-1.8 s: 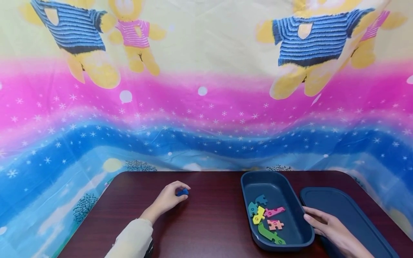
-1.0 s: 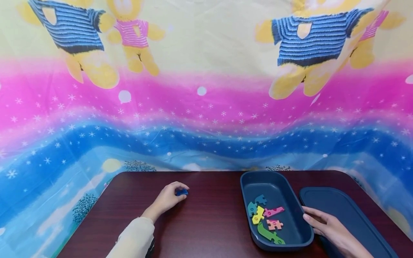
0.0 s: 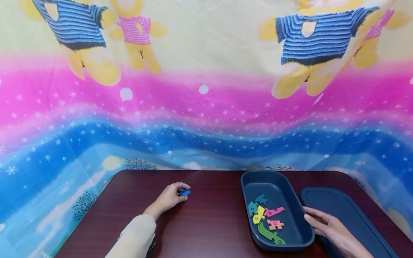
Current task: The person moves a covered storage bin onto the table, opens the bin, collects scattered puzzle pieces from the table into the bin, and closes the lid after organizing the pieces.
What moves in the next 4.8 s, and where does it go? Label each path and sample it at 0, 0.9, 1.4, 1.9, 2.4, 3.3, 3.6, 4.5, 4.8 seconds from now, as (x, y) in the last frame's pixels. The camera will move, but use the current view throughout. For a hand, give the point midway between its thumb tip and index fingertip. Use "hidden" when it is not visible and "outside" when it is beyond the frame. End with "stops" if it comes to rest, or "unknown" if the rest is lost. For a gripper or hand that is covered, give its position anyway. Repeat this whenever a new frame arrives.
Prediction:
small blue jigsaw piece: (185, 193) (189, 190) (194, 190) (200, 190) (208, 188) (223, 187) (229, 187) (245, 188) (250, 188)
left hand: (191, 194) (193, 191) (198, 191) (204, 191) (212, 189) (228, 189) (233, 189) (250, 190) (256, 189)

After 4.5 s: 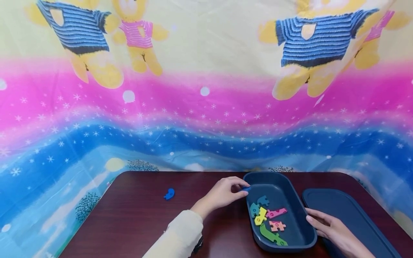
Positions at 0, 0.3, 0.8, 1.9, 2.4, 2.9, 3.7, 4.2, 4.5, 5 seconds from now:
small blue jigsaw piece: (247, 189) (252, 189) (256, 189) (252, 195) stops
left hand: (251, 191) (258, 190) (263, 191) (255, 187) (244, 185) (232, 186) (210, 189) (196, 187) (186, 187) (177, 189)

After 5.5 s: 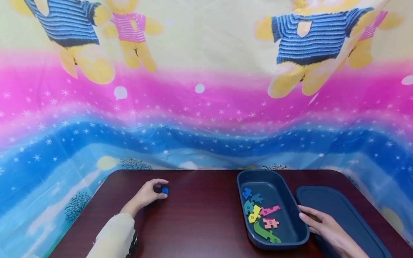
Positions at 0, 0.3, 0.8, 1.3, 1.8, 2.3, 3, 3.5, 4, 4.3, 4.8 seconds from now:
rounded blue puzzle piece: (165, 191) (164, 191) (164, 192) (164, 192) (166, 191) (170, 192) (178, 193) (185, 192) (192, 191) (196, 191) (202, 192)
left hand: (169, 190) (169, 192) (169, 193) (169, 193) (170, 192) (175, 192) (184, 194) (190, 192) (197, 191) (201, 192) (208, 193)

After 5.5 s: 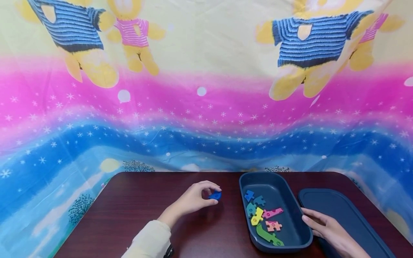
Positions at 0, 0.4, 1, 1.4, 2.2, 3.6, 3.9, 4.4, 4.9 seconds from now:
rounded blue puzzle piece: (216, 196) (222, 198) (235, 200) (245, 204) (273, 216) (289, 227) (290, 228) (293, 232) (287, 237)
left hand: (221, 198) (229, 200) (242, 201) (252, 206) (282, 219) (298, 231) (299, 232) (300, 232) (294, 227)

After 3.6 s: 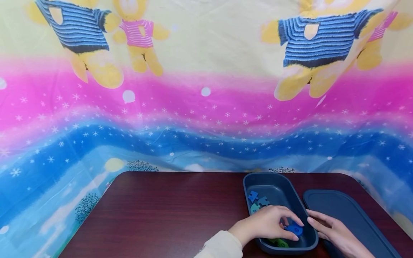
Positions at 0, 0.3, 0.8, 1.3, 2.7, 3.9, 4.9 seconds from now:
rounded blue puzzle piece: (294, 229) (295, 230) (298, 234) (292, 239) stops
left hand: (303, 232) (304, 234) (305, 234) (299, 229) (260, 216) (252, 217) (255, 221)
right hand: (311, 214) (311, 214) (310, 214) (311, 214) (313, 212) (339, 196) (354, 188)

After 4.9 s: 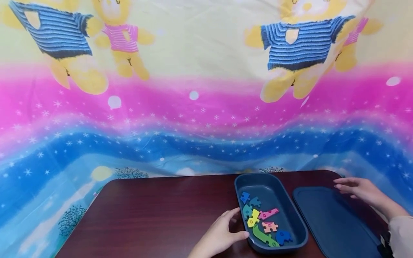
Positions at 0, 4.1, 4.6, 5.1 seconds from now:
dark blue bin lid: (337, 221) hidden hidden (347, 215)

